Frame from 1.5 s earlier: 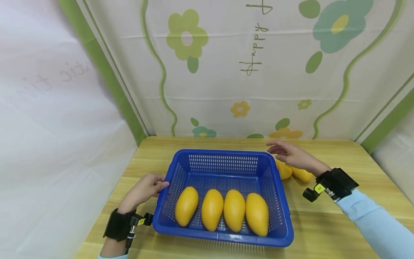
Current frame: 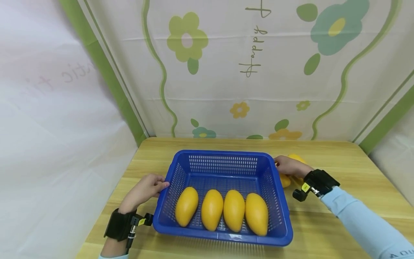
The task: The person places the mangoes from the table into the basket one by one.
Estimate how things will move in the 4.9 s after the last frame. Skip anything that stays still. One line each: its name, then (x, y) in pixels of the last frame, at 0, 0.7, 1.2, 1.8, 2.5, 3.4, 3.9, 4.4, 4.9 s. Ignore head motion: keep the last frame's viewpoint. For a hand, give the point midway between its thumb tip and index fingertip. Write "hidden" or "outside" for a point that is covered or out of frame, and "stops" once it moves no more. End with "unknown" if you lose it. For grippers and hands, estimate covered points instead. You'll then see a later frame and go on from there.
yellow mango: hidden (283, 169) (285, 165) (286, 162) (283, 159) (263, 159) (256, 162) (252, 167) (250, 173)

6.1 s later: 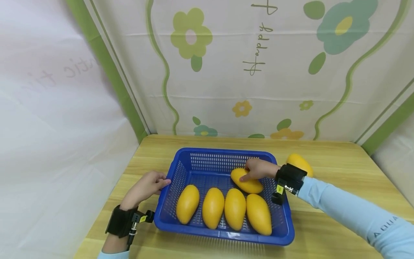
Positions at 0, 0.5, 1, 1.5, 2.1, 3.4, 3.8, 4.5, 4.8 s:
yellow mango: (299, 164) (299, 164) (299, 164) (299, 164) (299, 164) (299, 164) (299, 164) (306, 169) (304, 169)
right hand: (245, 179) (250, 175) (260, 164) (266, 162) (280, 156) (300, 156) (303, 158) (303, 163) (301, 164)

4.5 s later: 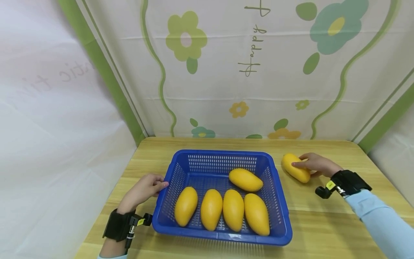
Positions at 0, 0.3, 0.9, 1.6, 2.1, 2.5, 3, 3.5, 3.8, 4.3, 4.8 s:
yellow mango: (296, 168) (294, 168) (296, 169) (293, 170) (292, 170) (293, 170) (291, 168) (289, 168) (287, 168) (283, 169) (278, 169)
right hand: (300, 163) (299, 163) (298, 164) (296, 164) (296, 164) (294, 163) (291, 162) (288, 161) (288, 160) (285, 159) (279, 159)

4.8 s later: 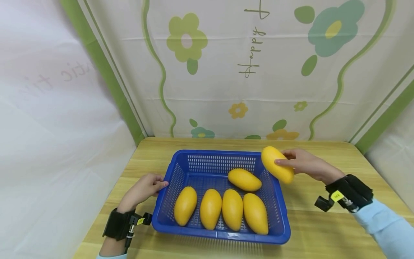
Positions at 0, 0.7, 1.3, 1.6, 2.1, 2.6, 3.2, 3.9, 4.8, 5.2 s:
yellow mango: (278, 165) (268, 165) (259, 165) (256, 165) (250, 166) (245, 168) (237, 168) (225, 170) (218, 172) (215, 175)
right hand: (277, 159) (267, 158) (258, 160) (255, 161) (249, 162) (243, 164) (235, 165) (224, 170) (218, 173) (216, 175)

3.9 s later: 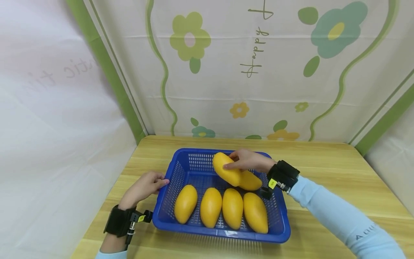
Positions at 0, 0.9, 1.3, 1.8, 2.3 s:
yellow mango: (226, 169) (219, 171) (216, 174) (214, 177) (213, 180)
right hand: (225, 169) (219, 172) (216, 174) stops

